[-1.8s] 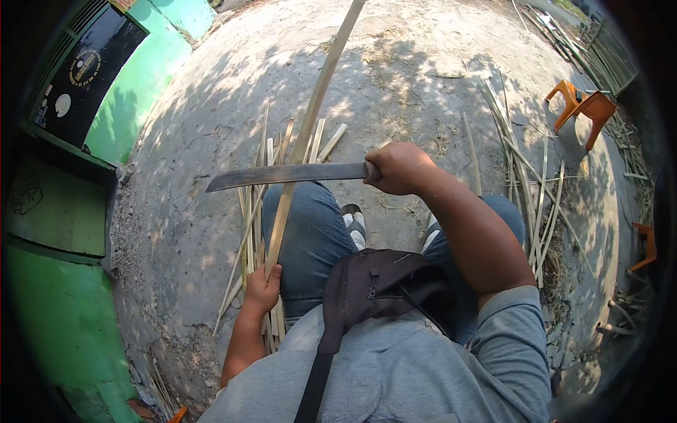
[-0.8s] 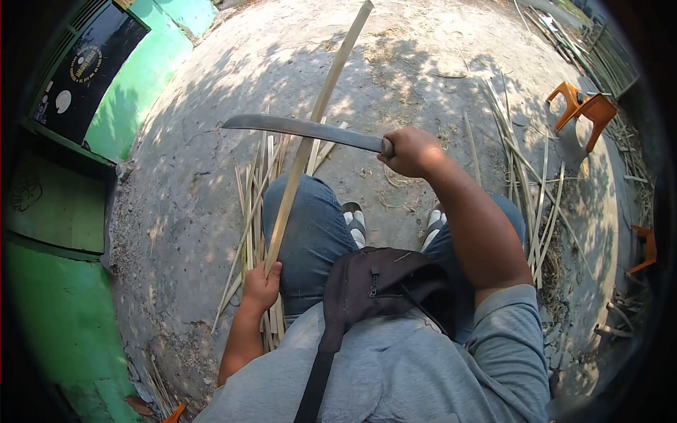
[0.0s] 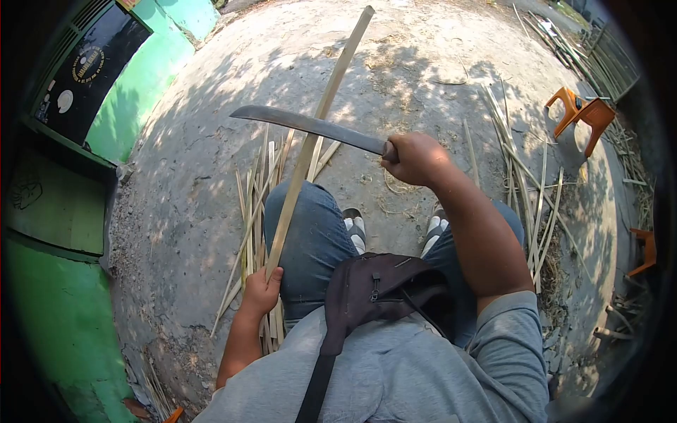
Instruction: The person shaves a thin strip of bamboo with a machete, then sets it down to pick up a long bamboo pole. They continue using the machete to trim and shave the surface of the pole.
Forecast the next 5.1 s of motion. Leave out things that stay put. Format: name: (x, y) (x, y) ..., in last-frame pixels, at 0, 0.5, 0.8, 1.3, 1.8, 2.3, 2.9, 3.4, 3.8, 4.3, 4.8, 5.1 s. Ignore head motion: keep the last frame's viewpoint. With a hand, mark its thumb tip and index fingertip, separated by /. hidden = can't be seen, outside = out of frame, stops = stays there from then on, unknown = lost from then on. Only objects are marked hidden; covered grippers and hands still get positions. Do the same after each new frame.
machete: (317, 127) (317, 129) (292, 178) (312, 118) (330, 98) (300, 155) (297, 170) (316, 118) (328, 110) (298, 174) (307, 144) (310, 141)
right hand: (390, 165)/(393, 158) (385, 155)/(401, 150) (367, 191)/(374, 175) (373, 157)/(389, 152) (384, 139)/(398, 135) (368, 170)/(382, 159) (361, 179)/(376, 165) (372, 158)/(390, 151) (388, 146)/(403, 141) (361, 182)/(375, 167) (366, 173)/(383, 162) (372, 164)/(389, 152)

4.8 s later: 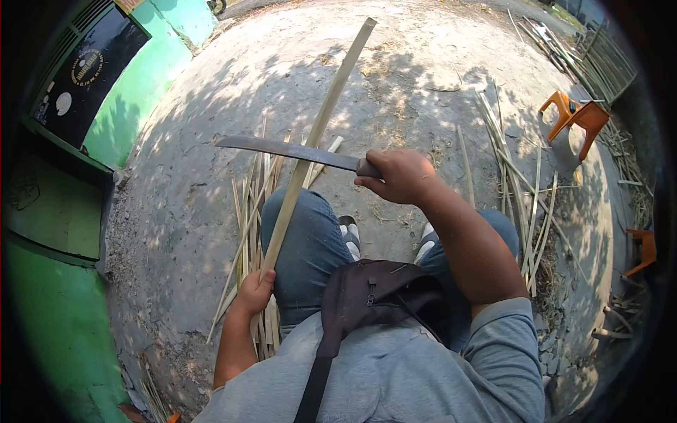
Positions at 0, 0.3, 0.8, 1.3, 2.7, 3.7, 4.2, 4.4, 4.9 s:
machete: (301, 152) (304, 149) (295, 170) (330, 106) (320, 121) (303, 160) (305, 153) stops
right hand: (359, 181)/(376, 170) (365, 172)/(381, 160) (356, 192)/(371, 180) (375, 152)/(393, 149) (374, 158)/(391, 154) (363, 180)/(382, 169) (367, 178)/(385, 168) (362, 182)/(381, 173) (362, 184)/(381, 174)

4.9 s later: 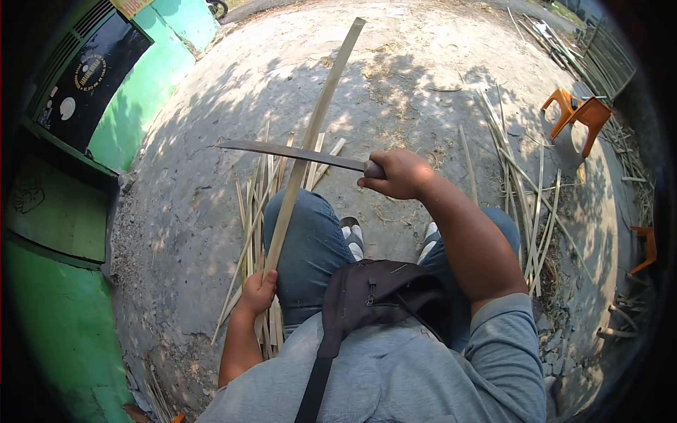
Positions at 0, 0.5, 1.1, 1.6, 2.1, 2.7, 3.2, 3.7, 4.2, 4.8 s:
machete: (304, 154) (314, 141) (312, 148) (302, 171) (309, 150) (303, 169) (303, 168) (307, 168) (299, 198) (303, 187)
right hand: (362, 184)/(381, 174) (373, 174)/(390, 164) (379, 164)/(387, 163) (377, 176)/(381, 172) (379, 172)/(386, 168) (378, 177)/(381, 172) (379, 176)/(382, 172) (382, 173)/(385, 169) (372, 190)/(375, 185) (378, 183)/(383, 177)

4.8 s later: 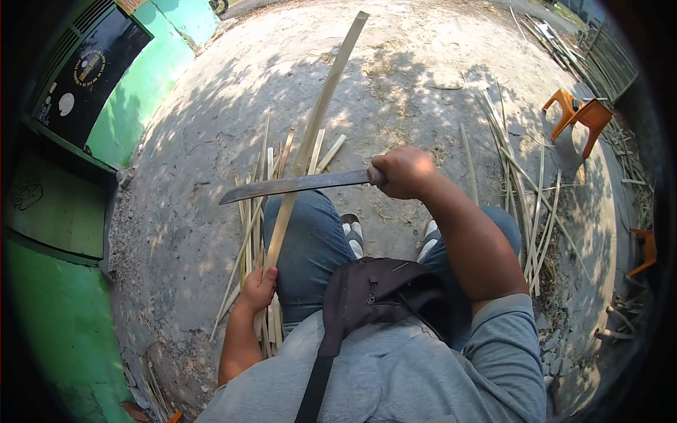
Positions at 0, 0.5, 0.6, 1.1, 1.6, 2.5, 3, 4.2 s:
machete: (304, 183) (303, 183) (303, 183) (303, 182) (302, 183) (303, 183) (302, 182) (306, 163)

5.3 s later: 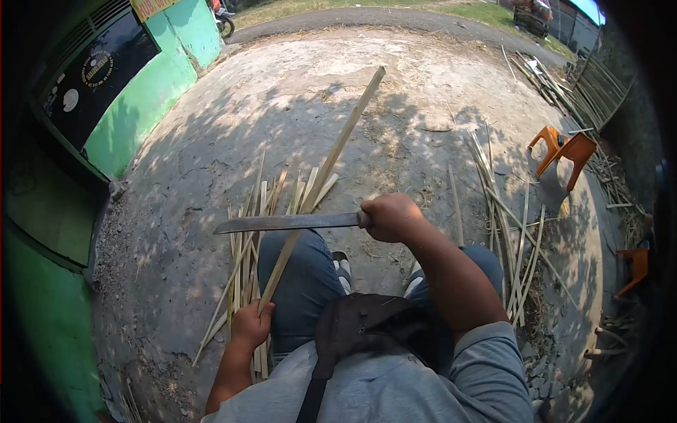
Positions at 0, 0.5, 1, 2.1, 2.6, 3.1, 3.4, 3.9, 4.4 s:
machete: (296, 222) (290, 234) (307, 195) (314, 178) (326, 163) (349, 142) (294, 227) (303, 193) (306, 176)
long flat bamboo strip: (317, 185) (321, 188) (322, 185) (325, 191) (324, 193) (329, 198) (337, 189) (327, 185) (323, 184)
right hand: (368, 219)/(372, 217) (361, 235)/(361, 231) (373, 217)/(379, 216) (377, 208)/(380, 208) (386, 196)/(387, 198) (397, 182)/(399, 186) (370, 230)/(368, 225) (374, 218)/(374, 214) (372, 209)/(376, 208)

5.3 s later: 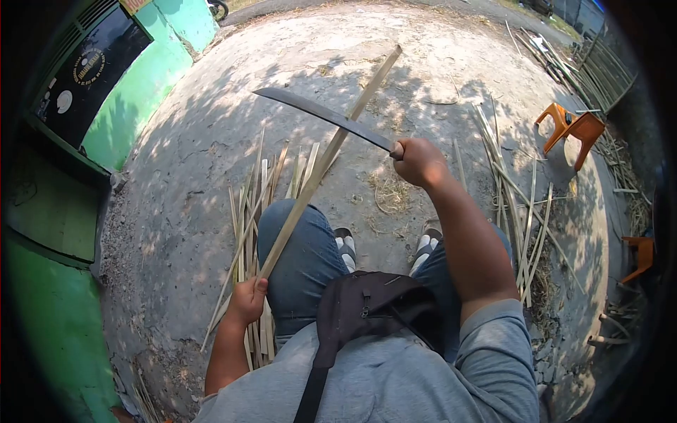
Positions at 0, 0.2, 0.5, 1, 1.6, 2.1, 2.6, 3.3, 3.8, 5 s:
machete: (333, 117) (316, 136) (297, 186) (291, 210) (300, 202) (338, 114) (378, 88) (385, 86) (306, 188) (339, 115)
long flat bamboo strip: (325, 160) (327, 159) (328, 154) (332, 157) (336, 158) (337, 156) (338, 161) (340, 160) (345, 156) (348, 150)
right hand: (395, 153)/(395, 157) (388, 167)/(387, 167) (378, 176)/(381, 176) (369, 196)/(372, 195) (379, 190)/(380, 190) (402, 155)/(406, 156) (424, 142)/(426, 146) (427, 138)/(429, 141) (392, 167)/(393, 168) (412, 147)/(414, 148)

